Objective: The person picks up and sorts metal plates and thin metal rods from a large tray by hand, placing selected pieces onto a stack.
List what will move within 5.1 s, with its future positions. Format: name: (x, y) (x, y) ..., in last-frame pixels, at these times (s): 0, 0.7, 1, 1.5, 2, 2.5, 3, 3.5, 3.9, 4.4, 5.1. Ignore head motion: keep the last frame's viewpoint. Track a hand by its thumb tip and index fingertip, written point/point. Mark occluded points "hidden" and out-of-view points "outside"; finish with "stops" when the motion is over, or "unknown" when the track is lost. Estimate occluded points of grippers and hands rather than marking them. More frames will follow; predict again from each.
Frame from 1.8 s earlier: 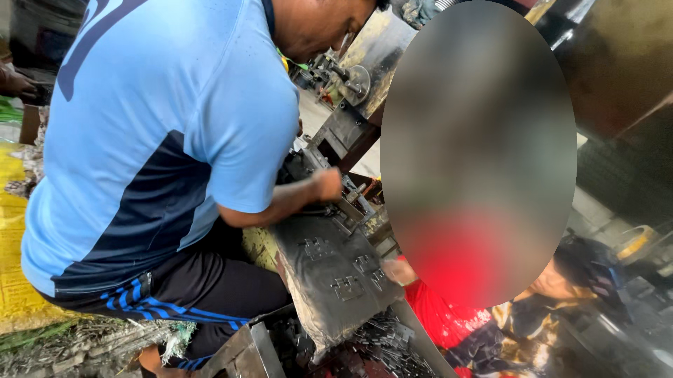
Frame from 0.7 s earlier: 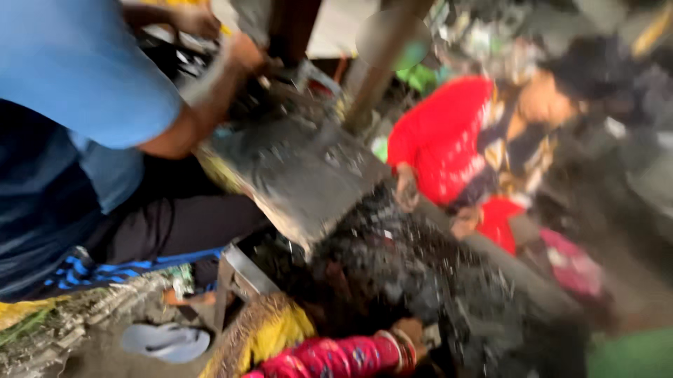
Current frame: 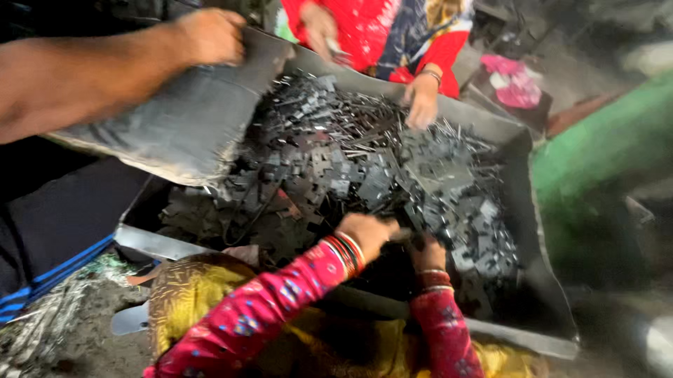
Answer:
steel hinge with pin: (400, 233) (269, 152) (203, 111) (203, 111) (203, 111) (203, 111) hidden hidden hidden hidden hidden
notched steel hinge plate: hidden hidden hidden hidden (381, 162) (375, 170) (401, 246) (216, 78) (188, 100) stops
notched steel hinge plate: hidden hidden (427, 237) (445, 230) (460, 243) (447, 233) (416, 243) (293, 165) (202, 107) stops
notched steel hinge plate: hidden hidden hidden hidden hidden hidden hidden hidden (447, 240) (451, 256) (442, 266)
left hand: (381, 239)/(391, 230) (227, 101)/(205, 78) (374, 220)/(367, 210) (384, 237)/(380, 232) (360, 165)/(371, 151) (372, 159)/(372, 160) (403, 264)/(400, 236) (206, 95)/(200, 76) (346, 194)/(343, 191) (349, 226)/(346, 224) (388, 178)/(389, 178)
right hand: (410, 244)/(418, 233) (417, 233)/(424, 235) (411, 249)/(426, 245) (444, 238)/(437, 245) (446, 237)/(438, 228) (424, 224)/(424, 223) (421, 234)/(399, 230) (421, 257)/(435, 249) (445, 241)/(450, 239) (448, 258)/(437, 244) (457, 253)/(448, 246)

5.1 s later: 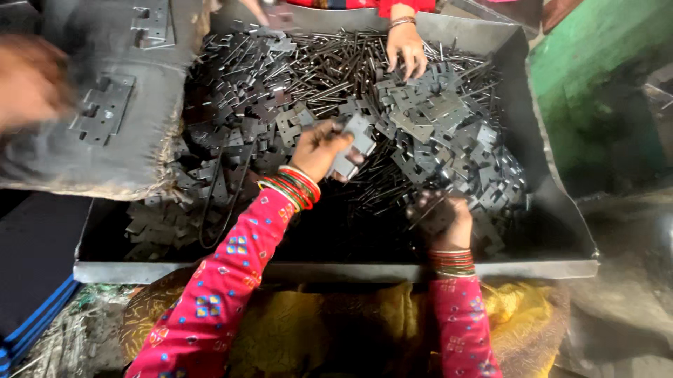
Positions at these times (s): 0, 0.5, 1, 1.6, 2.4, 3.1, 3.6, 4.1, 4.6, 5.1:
notched steel hinge plate: (352, 145) (365, 169) (123, 83) (102, 108) (102, 108) hidden hidden hidden hidden hidden
notched steel hinge plate: (436, 215) (418, 195) (130, 84) (120, 113) (120, 113) hidden hidden hidden hidden hidden
notched steel hinge plate: hidden hidden hidden hidden (302, 115) (357, 185) (118, 71) (91, 107) stops
notched steel hinge plate: hidden hidden hidden (433, 216) (345, 199) (398, 203) (124, 71) (109, 113) stops
notched steel hinge plate: hidden hidden hidden hidden hidden hidden hidden (426, 227) (382, 211) (351, 229)
left hand: (350, 137)/(353, 137) (355, 173)/(359, 160) (118, 100)/(108, 83) (307, 185)/(304, 180) (297, 99)/(296, 93) (347, 177)/(354, 175) (109, 82)/(105, 76) (300, 203)/(303, 192) (289, 178)/(283, 177) (283, 170)/(278, 171)
right hand: (449, 199)/(439, 193) (408, 198)/(409, 189) (447, 201)/(468, 203) (454, 196)/(444, 190) (331, 212)/(330, 201) (403, 201)/(395, 191) (479, 222)/(496, 222) (451, 211)/(445, 202) (377, 218)/(379, 219) (364, 245)/(366, 230)

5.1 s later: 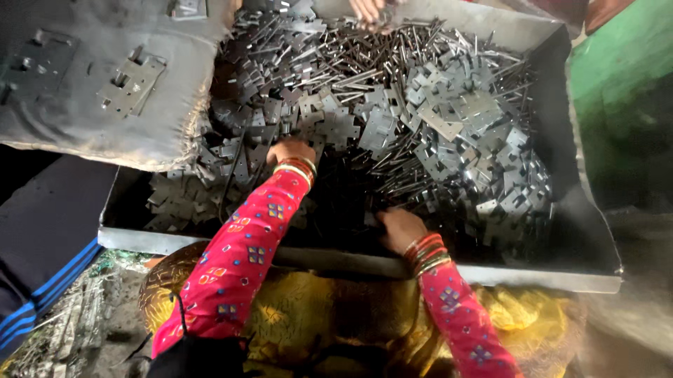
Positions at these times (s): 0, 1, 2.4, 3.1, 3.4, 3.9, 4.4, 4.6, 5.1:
notched steel hinge plate: (374, 217) (423, 195) (155, 72) (155, 72) hidden hidden hidden hidden hidden
notched steel hinge plate: hidden (404, 200) (131, 72) (131, 72) hidden hidden hidden hidden hidden
notched steel hinge plate: hidden hidden hidden (352, 131) (347, 150) (406, 195) (389, 210) (386, 209) (385, 198)
notched steel hinge plate: hidden hidden (495, 216) (396, 199) (451, 207) (416, 202) (397, 218) (390, 218) (388, 209)
thin steel rod: hidden hidden hidden hidden (440, 196) hidden hidden hidden (392, 202)
left hand: (303, 154)/(299, 154) (399, 215)/(393, 193) (313, 170)/(310, 167) (334, 96)/(344, 106) (353, 133)/(354, 129) (406, 214)/(393, 181) (384, 190)/(389, 193) (367, 185)/(359, 199) (377, 204)/(374, 196)
right hand: (380, 235)/(383, 220) (424, 196)/(409, 194) (535, 212)/(533, 208) (407, 210)/(401, 197) (465, 182)/(463, 177) (431, 193)/(417, 182) (424, 200)/(430, 203) (421, 204)/(431, 204) (663, 216)/(650, 210)

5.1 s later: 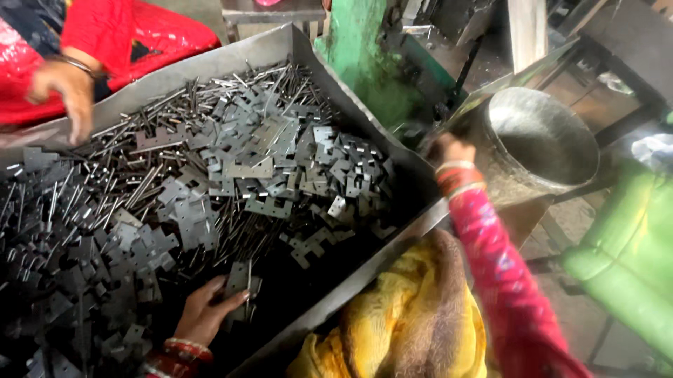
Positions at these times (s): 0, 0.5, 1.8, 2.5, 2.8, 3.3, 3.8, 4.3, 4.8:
notched steel hinge plate: (238, 288) (229, 290) (214, 327) outside outside hidden hidden hidden hidden
notched steel hinge plate: (249, 293) (241, 295) (231, 322) outside outside hidden hidden hidden hidden
notched steel hinge plate: hidden hidden hidden hidden hidden hidden (201, 317) (208, 276) (206, 272)
notched steel hinge plate: hidden hidden hidden hidden hidden hidden (315, 232) (284, 237) (295, 221)
thin steel rod: (249, 283) (241, 294) hidden hidden outside hidden hidden hidden hidden
left hand: (242, 293)/(239, 284) (232, 292)/(232, 287) (219, 277)/(236, 267) outside (113, 299)/(99, 280) (168, 342)/(174, 337) (178, 338)/(179, 318) (190, 281)/(184, 277) (192, 280)/(198, 277)
right hand: (443, 131)/(434, 131) (364, 172)/(366, 166) (218, 297)/(192, 302) (286, 237)/(297, 227) (289, 236)/(297, 225) (270, 263)/(265, 249) (336, 210)/(331, 188) (275, 248)/(281, 237) (294, 210)/(296, 206)

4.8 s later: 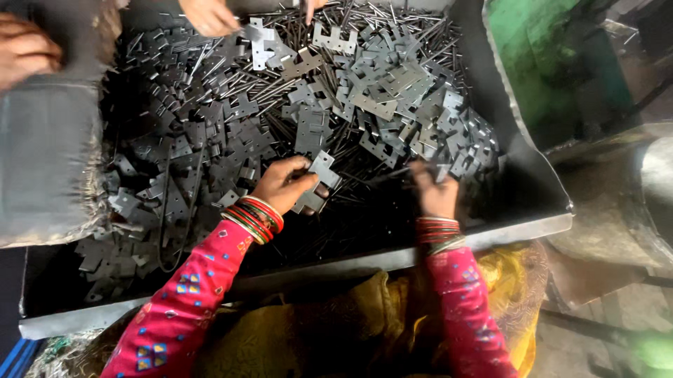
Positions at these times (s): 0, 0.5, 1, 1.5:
notched steel hinge plate: (317, 182) (325, 196) (185, 178) outside
notched steel hinge plate: (426, 176) (336, 189) (199, 174) (6, 152)
left hand: (318, 182)/(320, 182) (325, 214)/(321, 190) (36, 137)/(9, 152) (250, 181)/(247, 182)
right hand: (416, 166)/(416, 164) (350, 195)/(342, 182) (425, 185)/(451, 183) (436, 173)/(442, 162)

